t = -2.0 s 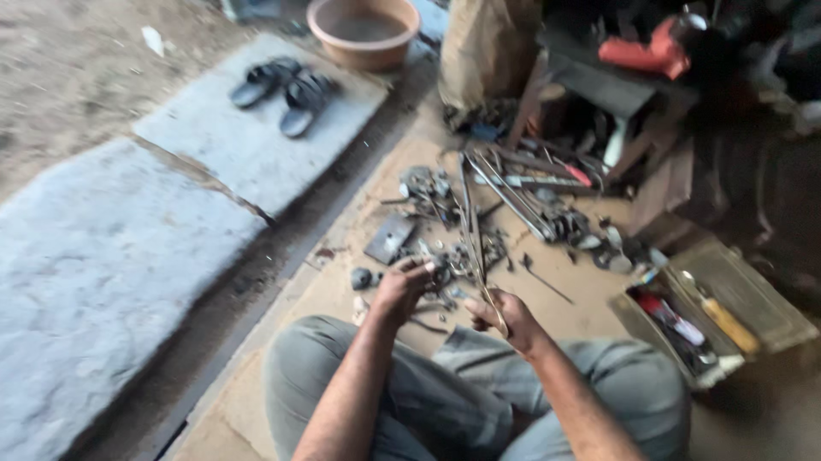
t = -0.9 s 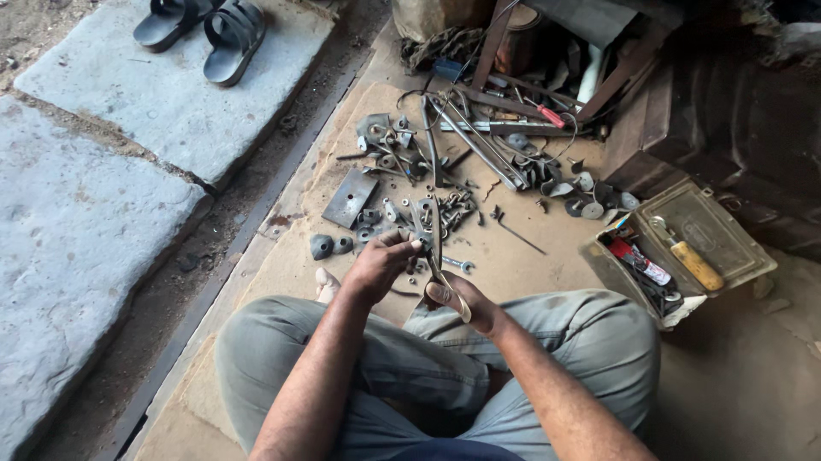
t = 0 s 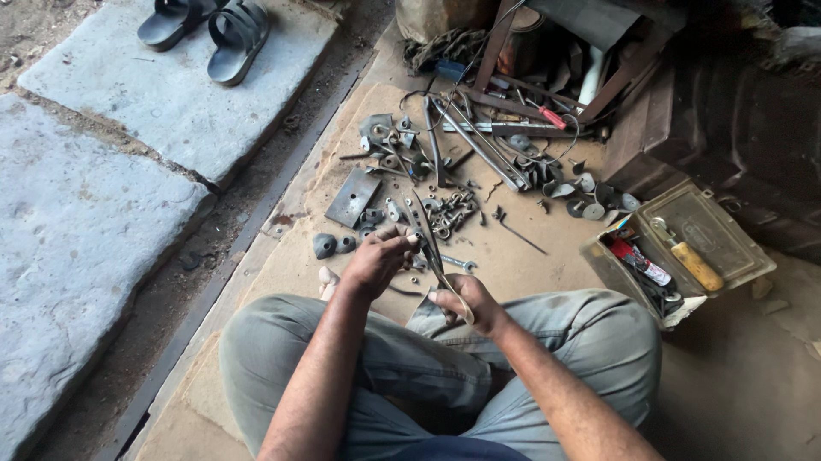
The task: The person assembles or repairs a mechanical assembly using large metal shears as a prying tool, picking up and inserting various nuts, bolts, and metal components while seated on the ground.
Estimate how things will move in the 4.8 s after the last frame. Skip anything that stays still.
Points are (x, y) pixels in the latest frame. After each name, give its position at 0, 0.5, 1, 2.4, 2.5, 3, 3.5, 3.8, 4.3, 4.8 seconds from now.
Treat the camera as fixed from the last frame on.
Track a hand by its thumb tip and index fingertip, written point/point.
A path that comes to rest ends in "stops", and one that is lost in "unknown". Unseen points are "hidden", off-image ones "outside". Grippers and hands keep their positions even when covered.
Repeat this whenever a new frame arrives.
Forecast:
left hand: (411, 239)/(410, 239) (409, 243)/(403, 243) (411, 235)/(418, 241) (416, 245)/(416, 253) (417, 241)/(413, 250) (409, 231)/(416, 236) (419, 245)/(416, 255) (414, 235)/(410, 247) (424, 249)/(412, 236) (425, 244)/(420, 235)

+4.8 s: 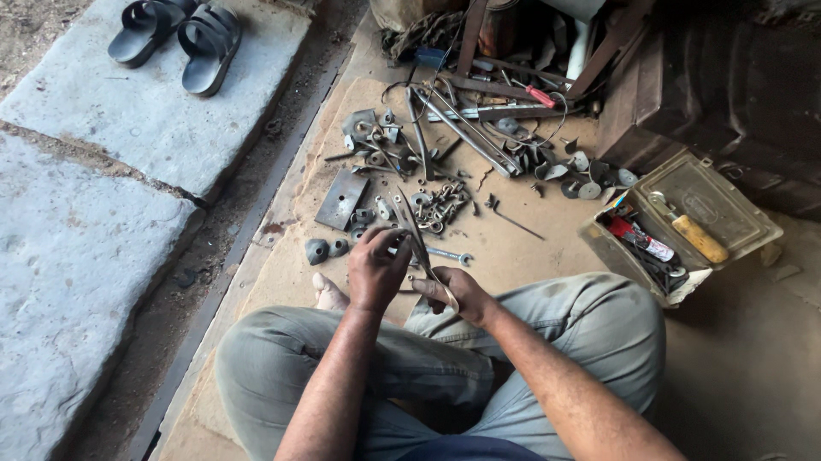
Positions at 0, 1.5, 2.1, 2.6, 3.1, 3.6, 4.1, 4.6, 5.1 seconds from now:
left hand: (409, 240)/(403, 232) (404, 241)/(399, 233) (404, 245)/(400, 241) (409, 248)/(402, 245) (404, 245)/(398, 238) (405, 241)/(399, 235) (411, 250)/(406, 243) (395, 245)/(392, 230) (392, 233)/(400, 238)

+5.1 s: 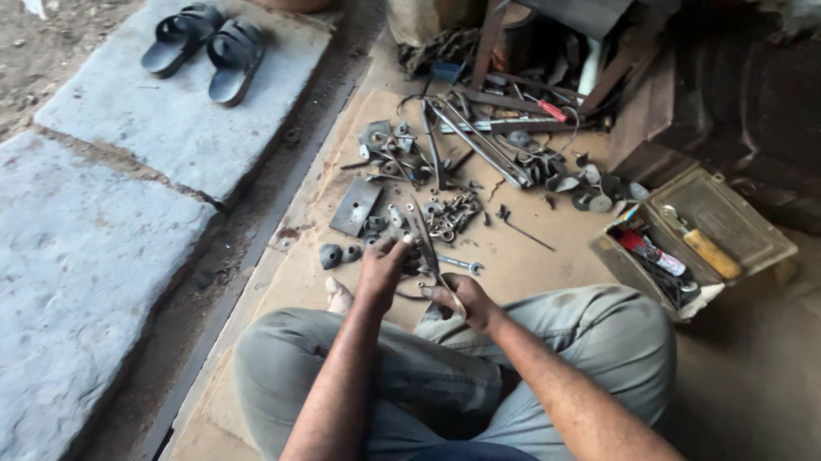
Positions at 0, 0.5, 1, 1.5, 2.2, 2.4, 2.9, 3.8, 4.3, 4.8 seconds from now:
large metal shears: (430, 256) (431, 264) (425, 260) (427, 261) (413, 261) (411, 260) (507, 213) (630, 162) (621, 162) (574, 170)
dark rubber washer piece: (409, 246) (415, 254) (405, 249) (409, 249) (393, 250) (383, 250) (398, 257) hidden hidden hidden
bolt with wide disc head: (549, 201) (549, 201) (549, 201) (549, 201) (549, 201) (549, 201) (549, 201) (573, 184) (549, 197) (541, 189)
left hand: (408, 239)/(415, 244) (416, 245)/(418, 257) (406, 240)/(410, 251) (405, 247)/(412, 249) (394, 245)/(399, 251) (384, 241)/(391, 249) (402, 246)/(403, 248) (554, 210)/(569, 196) (533, 211)/(531, 198) (523, 191)/(525, 201)
right hand: (426, 292)/(434, 302) (431, 293)/(428, 304) (429, 300)/(436, 308) (430, 291)/(422, 298) (427, 299)/(437, 307) (422, 303)/(437, 311) (501, 237)/(521, 247) (619, 177)/(622, 191) (611, 175)/(615, 193) (573, 192)/(583, 210)

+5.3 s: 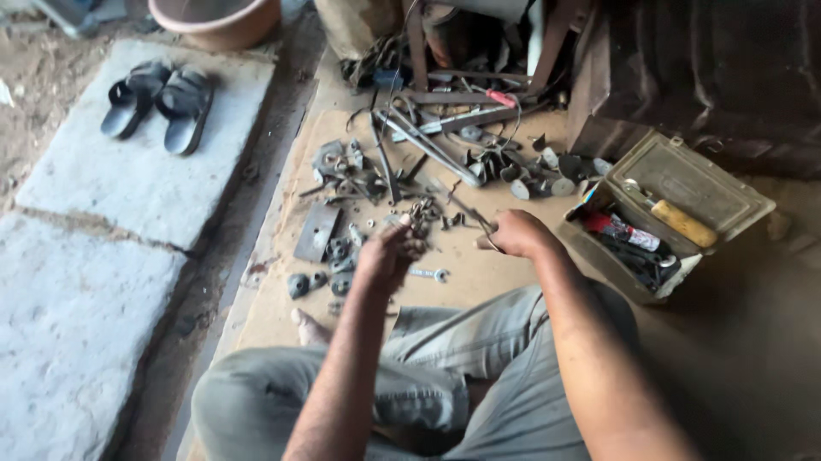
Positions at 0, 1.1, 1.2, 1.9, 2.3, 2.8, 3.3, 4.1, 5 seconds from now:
large metal shears: (472, 215) (437, 277) stops
dark rubber washer piece: hidden hidden hidden (328, 276) (330, 301) (327, 298) (324, 297) (323, 308) (329, 312)
bolt with wide disc head: (410, 225) hidden hidden (319, 283) (318, 312) (313, 312) (312, 311) (304, 316) (310, 322)
L-shaped hex key: hidden (467, 228) (467, 226) (428, 213) (382, 237) (374, 240) (377, 240) (374, 249) (375, 257)
left hand: (403, 221)/(410, 225) (313, 263)/(319, 255) (311, 263)/(317, 252) (328, 273)/(333, 262) (336, 297)/(347, 285) (339, 297)/(345, 283) (339, 294)/(348, 289) (329, 295)/(335, 309) (334, 299)/(340, 316)
right hand: (480, 248)/(497, 241) (474, 223)/(468, 216) (475, 225)/(470, 219) (412, 225)/(410, 223) (355, 258)/(355, 252) (339, 265)/(339, 257) (341, 268)/(344, 260) (352, 247)/(347, 246) (341, 229)/(338, 232)

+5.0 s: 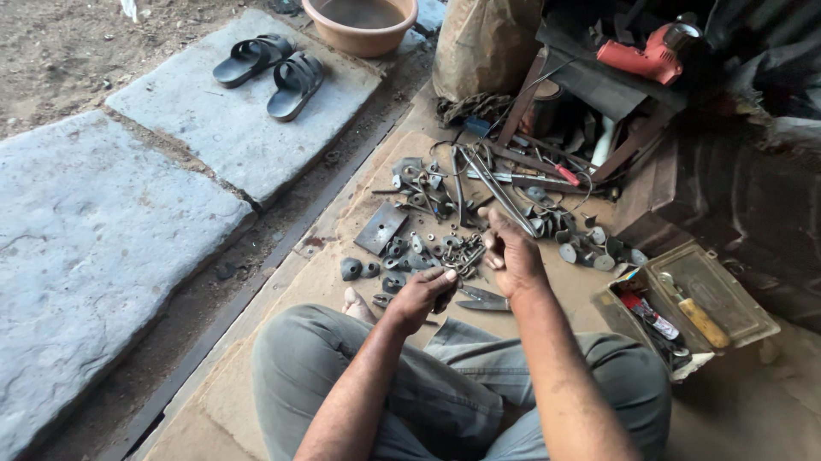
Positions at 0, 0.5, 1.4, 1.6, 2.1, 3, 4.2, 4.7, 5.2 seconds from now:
bolt with wide disc head: (453, 277) (450, 270) (448, 266) (449, 266) (449, 272) (452, 273) (440, 281) (442, 274) (436, 273)
L-shaped hex key: (478, 255) (480, 246) (481, 236) (477, 235) (475, 244) (479, 234) (533, 242) (566, 266) (557, 289)
left hand: (454, 272)/(450, 289) (450, 267)/(450, 283) (449, 264)/(452, 277) (449, 264)/(452, 277) (450, 270)/(457, 271) (452, 270)/(456, 272) (442, 280)/(447, 275) (444, 273)/(446, 274) (436, 271)/(440, 267)
right hand: (497, 213)/(485, 217) (488, 231)/(493, 231) (482, 227)/(480, 230) (488, 229)/(482, 226) (484, 228)/(486, 229) (484, 226)/(483, 229) (531, 241)/(522, 242) (572, 274)/(572, 272) (490, 292)/(489, 287)

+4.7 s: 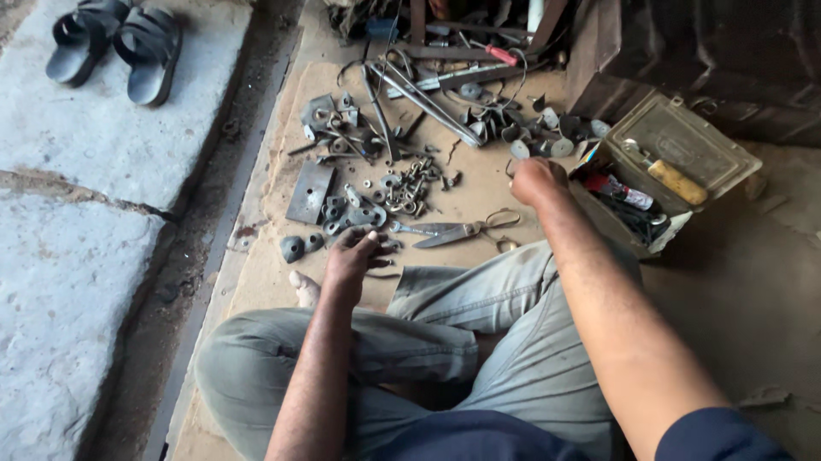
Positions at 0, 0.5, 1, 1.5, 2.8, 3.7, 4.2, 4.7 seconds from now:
bolt with wide disc head: (373, 237) (366, 238) (363, 236) (369, 242) (373, 249) (387, 252) stops
L-shaped hex key: (513, 173) (508, 202) stops
small silver open-end wrench: (416, 229) (416, 229) (408, 247) (410, 222) (412, 239) (412, 241) (421, 238) (421, 238)
left hand: (374, 236)/(378, 234) (363, 237)/(369, 229) (360, 234)/(365, 228) (370, 241)/(371, 232) (379, 251)/(382, 236) (392, 256)/(390, 249) stops
right hand: (519, 182)/(519, 179) (435, 233)/(434, 227) (424, 249)/(422, 238) (402, 228)/(414, 225) (406, 245)/(402, 242) (400, 244)/(397, 248) (406, 243)/(397, 240) (399, 250)/(397, 244)

